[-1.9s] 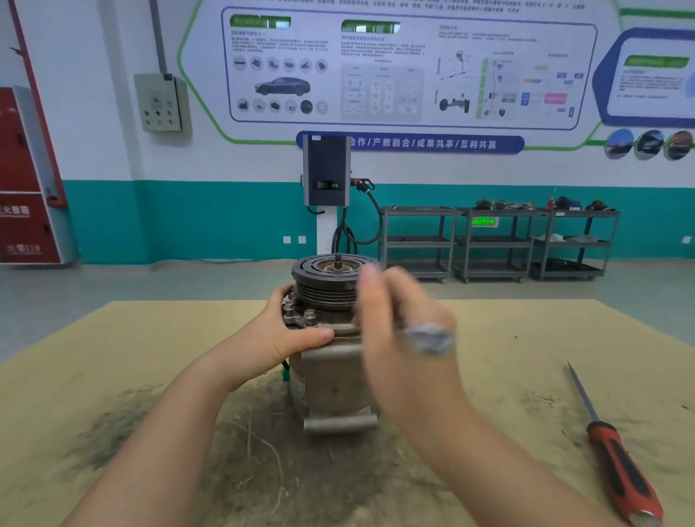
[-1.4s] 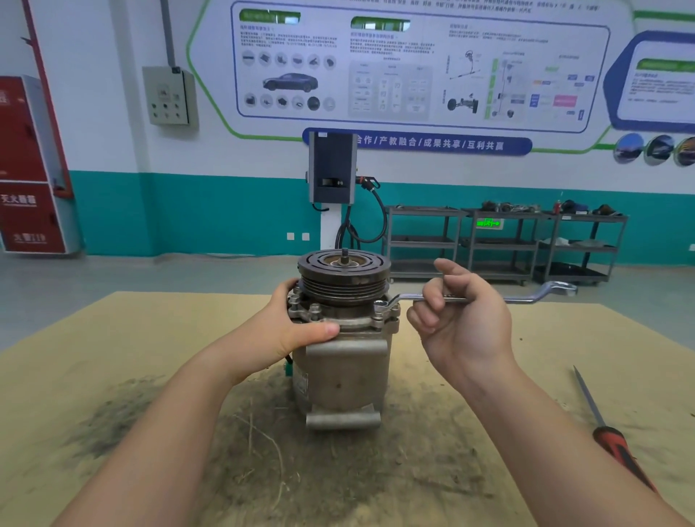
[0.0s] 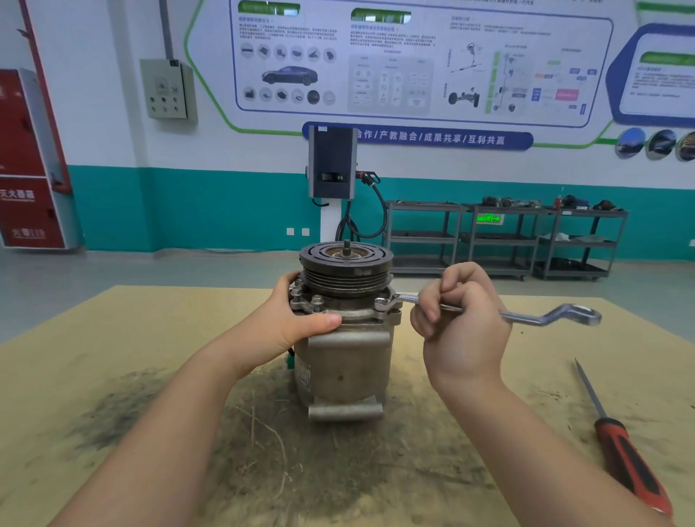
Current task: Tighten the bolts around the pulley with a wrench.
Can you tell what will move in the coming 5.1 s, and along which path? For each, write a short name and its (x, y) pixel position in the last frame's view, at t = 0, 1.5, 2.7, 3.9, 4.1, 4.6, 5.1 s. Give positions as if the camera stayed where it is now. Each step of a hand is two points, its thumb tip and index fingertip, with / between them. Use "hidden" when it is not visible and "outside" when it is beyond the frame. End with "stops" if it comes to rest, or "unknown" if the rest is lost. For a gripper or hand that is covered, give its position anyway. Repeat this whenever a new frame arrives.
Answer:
silver offset ring wrench: (489, 314) (364, 385) (472, 323) (411, 366) (395, 332) (472, 291) (476, 305)
right hand: (440, 302)/(445, 293) (307, 333)/(336, 340) (438, 283)/(432, 290) (376, 320)/(363, 320) (363, 306)/(352, 303) (448, 293)/(453, 279) (458, 272)/(441, 280)

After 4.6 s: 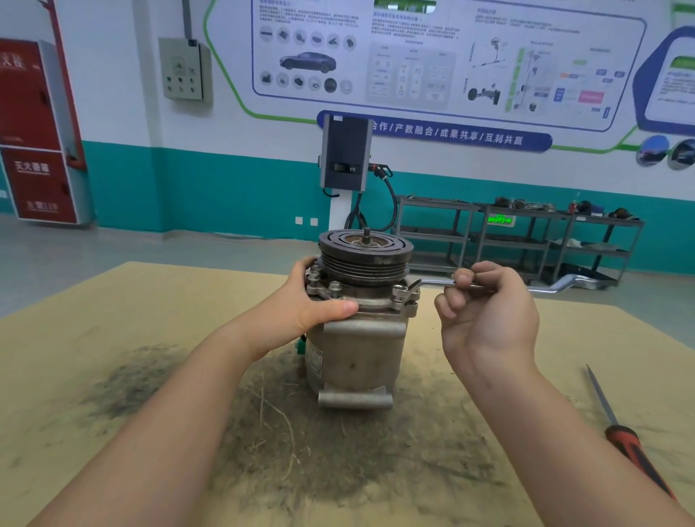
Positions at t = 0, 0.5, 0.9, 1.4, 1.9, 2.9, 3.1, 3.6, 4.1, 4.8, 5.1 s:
silver offset ring wrench: (494, 288) (499, 302) (342, 348) (507, 254) (484, 300) (504, 272) (504, 279) (491, 285) (491, 284) (378, 354) (508, 350)
metal compressor with pulley: (358, 319) (359, 320) (357, 317) (359, 320) (358, 320) (359, 319) (358, 319) (358, 319) (359, 319) (355, 323) (354, 335)
left hand: (366, 303)/(326, 254) (362, 308)/(326, 256) (353, 316)/(324, 261) (362, 309)/(328, 255) (360, 305)/(327, 255) (359, 307)/(328, 255) (361, 308)/(329, 252) (361, 309)/(328, 253) (360, 306)/(326, 254) (368, 317)/(332, 268) (384, 324)/(326, 285)
right hand: (468, 289)/(475, 274) (481, 268)/(465, 275) (338, 309)/(347, 325) (499, 239)/(485, 229) (474, 286)/(474, 281) (480, 255)/(474, 247) (484, 268)/(486, 256) (476, 281)/(477, 267) (477, 278)/(478, 264) (366, 340)/(359, 318) (464, 298)/(451, 293)

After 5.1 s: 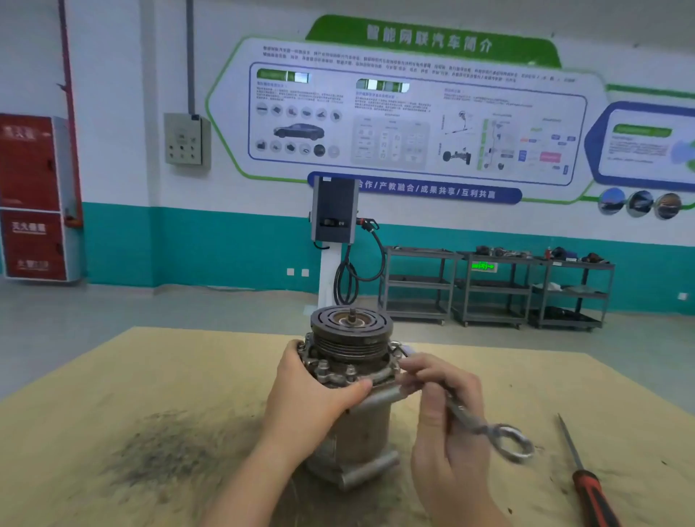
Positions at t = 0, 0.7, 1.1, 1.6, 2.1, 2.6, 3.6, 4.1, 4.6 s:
silver offset ring wrench: (456, 409) (474, 366) (475, 418) (443, 424) (474, 374) (457, 454) (455, 369) (462, 424) (468, 406)
metal compressor with pulley: (350, 397) (340, 407) (335, 408) (335, 407) (334, 409) (332, 408) (332, 408) (331, 412) (326, 412)
left hand: (374, 386)/(324, 352) (366, 411)/(287, 340) (299, 376)/(301, 355) (276, 368)/(304, 357) (310, 386)/(307, 356) (299, 380)/(301, 348) (295, 362)/(308, 346) (289, 363)/(306, 350) (288, 366)/(302, 355)
right hand: (426, 370)/(416, 368) (464, 355)/(459, 353) (467, 380)/(457, 381) (411, 386)/(389, 388) (462, 364)/(457, 363) (424, 399)/(404, 400) (441, 357)/(436, 346) (459, 391)/(436, 393) (462, 374)/(440, 382)

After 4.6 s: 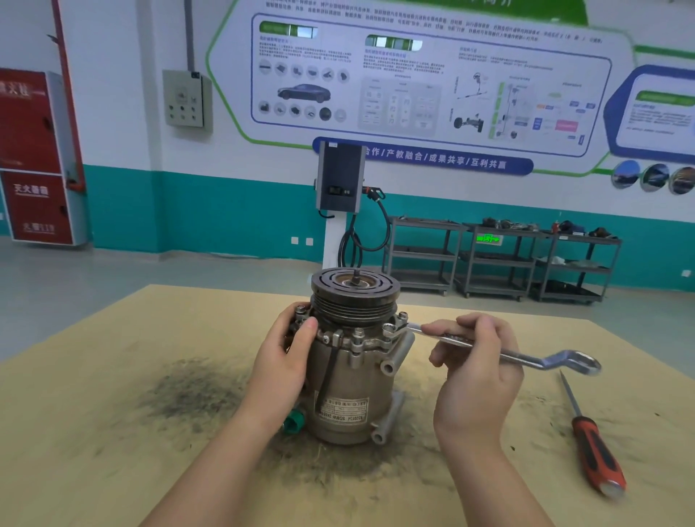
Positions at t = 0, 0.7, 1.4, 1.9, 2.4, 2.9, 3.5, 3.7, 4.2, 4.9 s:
silver offset ring wrench: (486, 349) (340, 390) (487, 337) (479, 346) (378, 387) (487, 340) (379, 398) (354, 376) (487, 338) (377, 375)
right hand: (482, 321)/(461, 328) (334, 361)/(343, 358) (477, 325)/(461, 323) (470, 325)/(463, 325) (357, 351)/(350, 345) (467, 330)/(462, 323) (360, 369)/(344, 363) (346, 356)/(338, 343) (473, 332)/(457, 330) (355, 351)/(347, 343)

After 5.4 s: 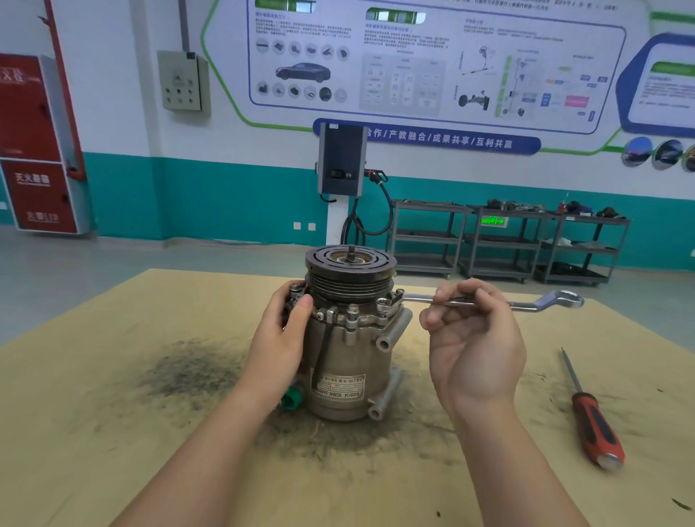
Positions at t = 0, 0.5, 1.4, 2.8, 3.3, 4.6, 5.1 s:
silver offset ring wrench: (478, 303) (479, 293) (467, 297) (371, 378) (492, 312) (479, 328) (476, 302)
right hand: (471, 296)/(459, 291) (464, 276)/(446, 283) (468, 278)/(449, 283) (350, 330)/(349, 352) (486, 285)/(467, 288) (465, 298)/(426, 300) (474, 285)/(446, 292)

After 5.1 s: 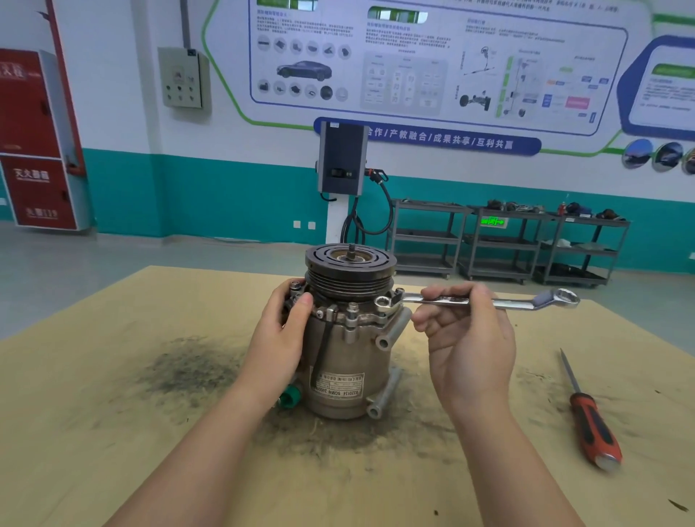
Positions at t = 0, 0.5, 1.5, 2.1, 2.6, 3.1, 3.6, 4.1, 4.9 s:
silver offset ring wrench: (476, 302) (477, 301) (494, 299) (483, 337) (415, 331) (478, 304) (462, 334) (478, 307) (315, 360)
left hand: (305, 291)/(314, 280) (305, 290)/(313, 279) (293, 281)/(303, 284) (295, 280)/(301, 274) (293, 280)/(305, 277) (291, 280)/(305, 275) (292, 280)/(298, 281) (292, 285)/(305, 284) (336, 310)/(310, 279)
right hand: (474, 284)/(446, 292) (480, 278)/(447, 290) (472, 280)/(448, 284) (465, 303)/(454, 319) (380, 304)/(376, 296) (463, 297)/(460, 289) (478, 305)/(451, 314) (476, 278)/(456, 285) (324, 344)/(321, 329)

